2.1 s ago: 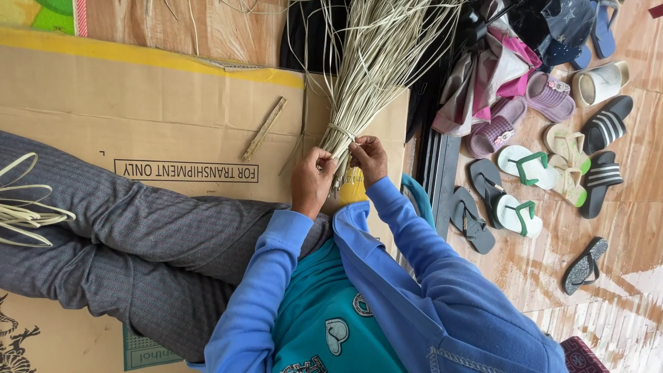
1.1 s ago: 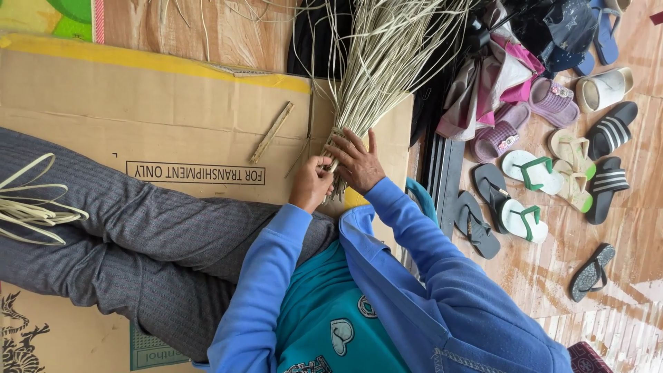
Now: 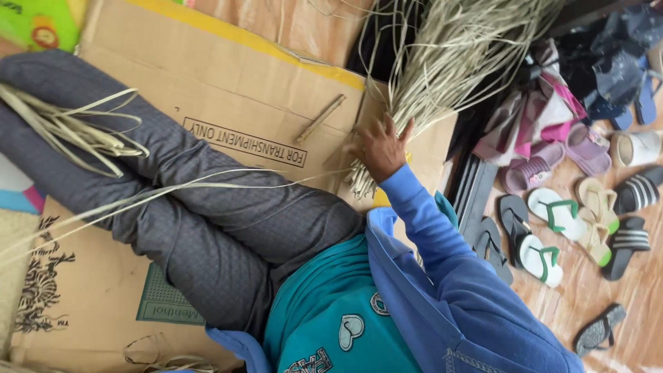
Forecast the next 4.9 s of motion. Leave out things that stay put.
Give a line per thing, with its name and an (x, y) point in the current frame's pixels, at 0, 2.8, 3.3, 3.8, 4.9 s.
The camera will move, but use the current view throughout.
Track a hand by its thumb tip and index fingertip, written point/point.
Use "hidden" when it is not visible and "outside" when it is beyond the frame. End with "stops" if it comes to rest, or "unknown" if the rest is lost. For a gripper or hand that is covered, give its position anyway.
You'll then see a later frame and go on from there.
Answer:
flat bamboo scraper stick: (320, 118) (229, 191) (332, 77) (379, 99) (242, 202)
long thin dried leaf strips: (135, 202) (140, 279) outside (248, 136) (222, 225)
left hand: outside/(8, 300) (71, 363)/(77, 353) outside (231, 185)/(236, 182) (227, 228)/(221, 230)
right hand: (342, 149)/(354, 125) (199, 189)/(192, 200) (298, 65)/(293, 76) (378, 113)/(387, 110) (204, 212)/(226, 221)

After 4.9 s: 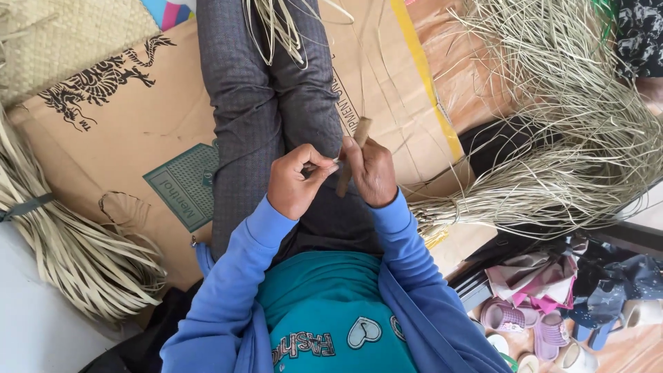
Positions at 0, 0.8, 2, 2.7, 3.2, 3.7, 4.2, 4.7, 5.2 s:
flat bamboo scraper stick: (352, 156) (366, 157) (363, 178) (344, 151) (358, 140) (439, 121) (375, 164) (346, 158) (377, 136)
long thin dried leaf strips: (338, 161) (339, 155) (339, 153) (330, 164) (347, 171) (325, 162) (354, 183) (342, 184) (313, 238)
left hand: (333, 166)/(330, 163) (324, 160)/(325, 154) (329, 161)/(333, 155) (334, 166)/(332, 168) (348, 185)/(335, 211) (259, 202)/(267, 193) (346, 179)/(338, 193) (342, 182)/(329, 203) (262, 298)/(239, 301)
right hand: (349, 140)/(341, 160) (366, 157)/(362, 147) (351, 181)/(355, 173) (335, 152)/(347, 170) (342, 135)/(366, 159) (433, 113)/(424, 130) (365, 151)/(357, 174) (331, 145)/(354, 168) (370, 119)/(380, 140)

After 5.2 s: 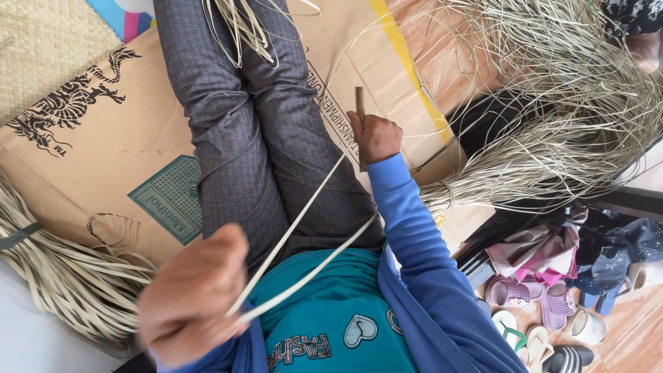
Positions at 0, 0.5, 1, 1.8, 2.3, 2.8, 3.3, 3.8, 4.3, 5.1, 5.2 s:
flat bamboo scraper stick: (360, 128) (406, 126) (318, 170) (397, 113) (337, 166) (342, 143) (404, 113) (336, 174) (355, 140) (340, 178) (330, 177)
long thin dried leaf strips: (300, 243) (335, 185) (306, 177) (310, 210) (325, 184) (331, 195) (321, 186) (322, 181) (326, 203) (327, 190) (319, 187)
left hand: (240, 323)/(217, 327) (312, 199)/(296, 220) (308, 177)/(294, 200) (261, 272)/(229, 284) (321, 185)/(305, 205) (322, 210)/(299, 239) (283, 225)/(277, 245) (317, 179)/(309, 198) (311, 254)/(297, 272) (325, 187)/(305, 211) (323, 183)/(304, 208)
right hand: (351, 112)/(364, 132) (404, 109)/(381, 121) (300, 162)/(326, 172) (388, 98)/(395, 116) (326, 154)/(328, 180) (326, 131)/(352, 150) (396, 99)/(400, 118) (331, 153)/(332, 183) (343, 126)/(363, 147) (328, 165)/(335, 187) (312, 170)/(327, 185)

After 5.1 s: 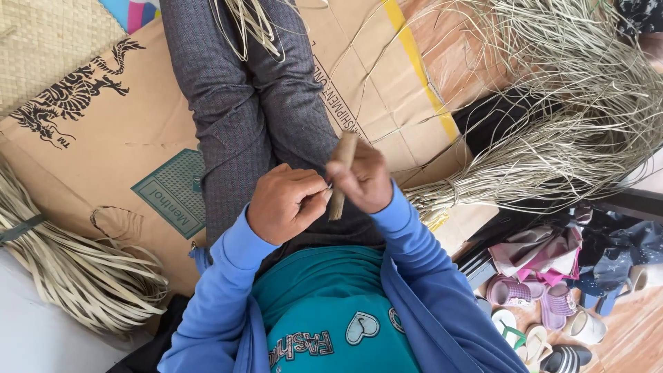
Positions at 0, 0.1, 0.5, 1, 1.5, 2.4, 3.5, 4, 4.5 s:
flat bamboo scraper stick: (342, 175) (332, 174) (346, 142) (401, 113) (331, 179) (410, 127) (364, 119) (375, 165) (321, 160)
long thin dried leaf strips: (329, 186) (321, 184) (333, 194) (317, 197) (320, 185) (324, 183) (309, 238) (333, 164) (297, 168)
left hand: (327, 184)/(307, 208) (325, 180)/(305, 205) (323, 212)/(298, 241) (272, 251)/(255, 267) (319, 180)/(308, 198) (291, 219)/(278, 245) (234, 355)/(214, 364) (322, 181)/(322, 199) (302, 167)/(292, 156)
right hand: (331, 162)/(337, 184) (314, 166)/(329, 182) (331, 132)/(354, 152) (393, 101)/(396, 113) (319, 160)/(329, 185) (407, 110)/(389, 124) (358, 101)/(371, 120) (372, 154)/(353, 164) (303, 150)/(325, 168)

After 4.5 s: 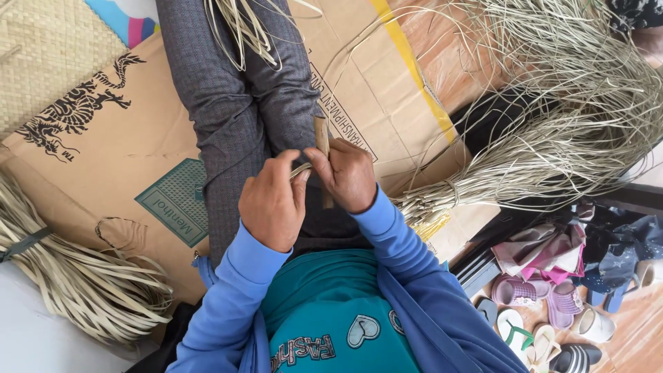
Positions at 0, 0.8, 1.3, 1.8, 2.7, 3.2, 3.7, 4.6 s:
flat bamboo scraper stick: (324, 162) (325, 153) (389, 116) (425, 157) (355, 131) (416, 125) (324, 175) (381, 130)
long thin dried leaf strips: (301, 169) (322, 179) (317, 204) (316, 157) (315, 201) (317, 183) (314, 187) (254, 186)
left hand: (305, 168)/(296, 158) (319, 183)/(313, 200) (256, 244)/(259, 259) (295, 173)/(292, 189) (273, 278)/(279, 288) (283, 206)/(283, 218) (315, 188)/(309, 200) (84, 260)/(86, 256)
right hand: (306, 152)/(329, 169) (308, 146)/(337, 164) (382, 103)/(386, 118) (415, 139)/(391, 149) (345, 114)/(359, 136) (420, 104)/(392, 106) (307, 163)/(324, 179) (371, 116)/(380, 135)

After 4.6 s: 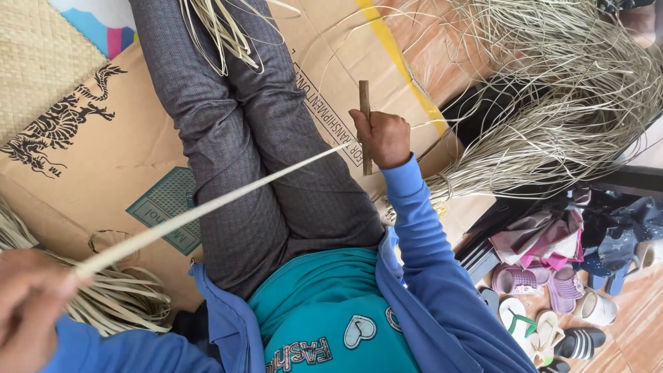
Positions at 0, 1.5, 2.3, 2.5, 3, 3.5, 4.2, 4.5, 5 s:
flat bamboo scraper stick: (366, 127) (442, 134) (318, 163) (313, 173) (300, 165) (310, 153) (315, 151) (338, 132) (418, 84)
long thin dried leaf strips: (238, 194) (287, 148) (302, 167) (295, 170) (282, 173) (290, 164) (306, 177) (300, 185) (265, 175)
left hand: (69, 281)/(71, 277) (264, 164)/(262, 169) (300, 170)/(302, 166) (294, 158)/(295, 162) (297, 173)/(290, 178) (286, 165)/(284, 170) (303, 178)/(297, 196) (264, 209)/(273, 223) (210, 220)/(224, 223)
right hand: (354, 114)/(365, 133) (454, 113)/(430, 103) (303, 143)/(316, 168) (295, 147)/(315, 182) (282, 166)/(307, 164) (289, 152)/(314, 161) (299, 138)/(325, 153) (324, 119)/(347, 135) (407, 73)/(417, 90)

